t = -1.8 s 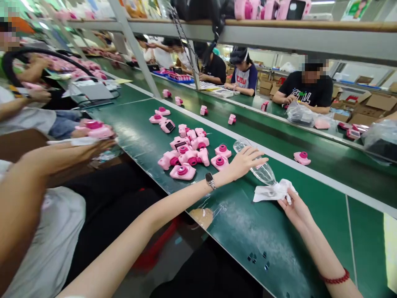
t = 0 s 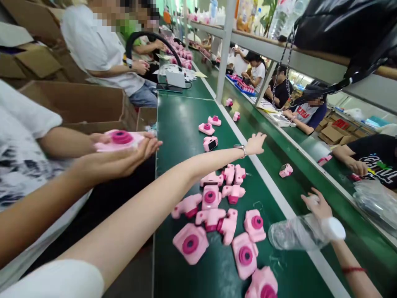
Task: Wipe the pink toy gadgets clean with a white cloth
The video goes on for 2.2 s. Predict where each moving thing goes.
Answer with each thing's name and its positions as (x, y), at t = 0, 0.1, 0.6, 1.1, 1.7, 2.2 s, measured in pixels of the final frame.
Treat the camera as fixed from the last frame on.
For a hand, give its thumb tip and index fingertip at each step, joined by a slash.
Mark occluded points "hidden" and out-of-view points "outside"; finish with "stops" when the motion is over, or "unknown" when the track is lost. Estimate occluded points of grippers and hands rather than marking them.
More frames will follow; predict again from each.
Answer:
white cloth: (314, 199) (303, 195) (284, 198) (269, 156) (234, 120) (229, 105)
pink toy camera: (262, 137) (262, 137) (247, 152) (239, 157) hidden hidden
pink toy camera: (286, 171) (286, 171) (271, 175) (253, 177) hidden hidden
pink toy camera: (236, 117) (236, 117) (236, 117) (236, 117) (230, 121) (219, 138)
left hand: (269, 147)/(267, 140) (266, 142)/(264, 136) (253, 153)/(252, 150) (198, 118)/(192, 115) (195, 111)/(189, 108) (195, 111)/(189, 108)
right hand: (306, 194)/(312, 190) (294, 174)/(302, 172) (268, 180)/(269, 174) (249, 146)/(251, 146) (228, 120)/(229, 120) (226, 100)/(235, 100)

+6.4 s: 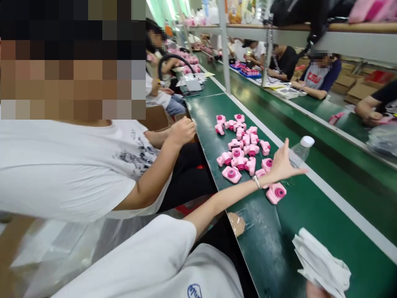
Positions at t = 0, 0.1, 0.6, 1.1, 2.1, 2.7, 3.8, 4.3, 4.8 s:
clear plastic bottle with white cap: (299, 154) (305, 156) (316, 232) (323, 226) (361, 251) (331, 209) stops
white cloth: hidden (330, 283) outside (321, 294) outside outside outside outside outside
pink toy camera: (276, 193) (276, 193) (276, 193) (276, 193) (276, 193) (274, 219) (279, 265) (279, 273) (283, 282)
left hand: (305, 172)/(292, 143) (312, 169)/(306, 149) (317, 236)/(335, 246) (317, 222)/(342, 239) (347, 257)/(355, 221) (266, 235)/(282, 217) (274, 260)/(300, 266) (278, 271)/(302, 278) (285, 295)/(303, 282)

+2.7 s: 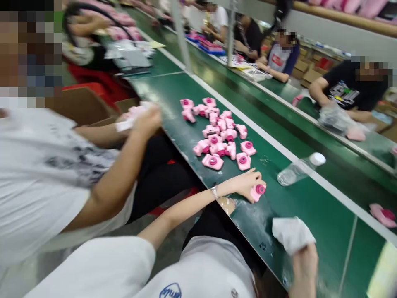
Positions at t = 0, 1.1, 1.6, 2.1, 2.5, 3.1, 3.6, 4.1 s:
white cloth: (292, 233) (284, 243) (291, 237) (290, 245) (289, 241) (282, 236) (293, 236) (268, 227)
pink toy camera: (257, 191) (269, 219) (270, 224) (274, 228) (272, 225) (267, 209) (273, 213) (275, 213)
left hand: (253, 205)/(264, 188) (266, 216)/(283, 215) (270, 222)/(285, 222) (277, 234)/(286, 224) (271, 223)/(285, 221) (264, 191)/(277, 203) (268, 205)/(281, 201) (267, 202)/(281, 206)
right hand: (296, 222)/(292, 217) (284, 232)/(280, 236) (286, 228)/(288, 229) (278, 231)/(284, 229) (278, 225)/(286, 232) (282, 227)/(280, 228) (289, 224)/(286, 220) (270, 228)/(269, 211)

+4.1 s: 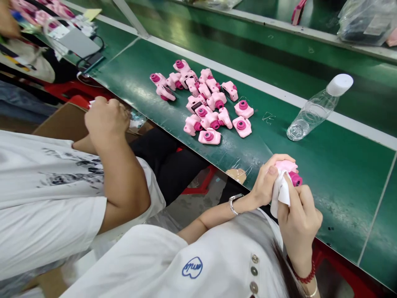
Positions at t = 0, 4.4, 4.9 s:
white cloth: (280, 191) (297, 177) (312, 198)
pink toy camera: (288, 173) (266, 186) (271, 192)
left hand: (274, 164)/(295, 163) (259, 169)/(272, 179) (270, 207)/(279, 163)
right hand: (283, 191)/(278, 174) (297, 171)/(290, 180) (311, 184)/(313, 199)

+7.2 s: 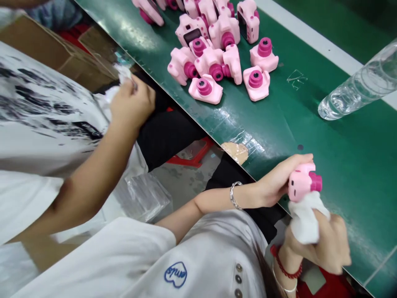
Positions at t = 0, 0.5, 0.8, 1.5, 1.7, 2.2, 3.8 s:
white cloth: (306, 218) (313, 191) (319, 193) (333, 232) (334, 217) (314, 192) hidden
pink toy camera: (304, 182) (291, 180) (293, 181) (296, 179) (296, 182) (292, 180) hidden
left hand: (312, 156)/(311, 166) (302, 201)/(301, 164) (299, 201)/(298, 166) (297, 197)/(300, 162) (297, 203)/(301, 165) (297, 204)/(291, 162) (262, 105)/(260, 69)
right hand: (301, 203)/(294, 202) (311, 185)/(305, 177) (318, 185)/(310, 182) (326, 210)/(317, 189) (326, 192)/(323, 181) (300, 179)/(304, 172) unknown

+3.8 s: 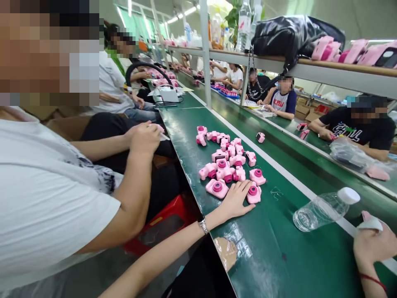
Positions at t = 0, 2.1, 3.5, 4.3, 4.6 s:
pink toy camera: (253, 193) (267, 287) (288, 281) (281, 275) (278, 271)
left hand: (253, 208)/(254, 185) (267, 272)/(274, 266) (275, 249)/(297, 268) (271, 254)/(288, 265) (267, 250)/(282, 256)

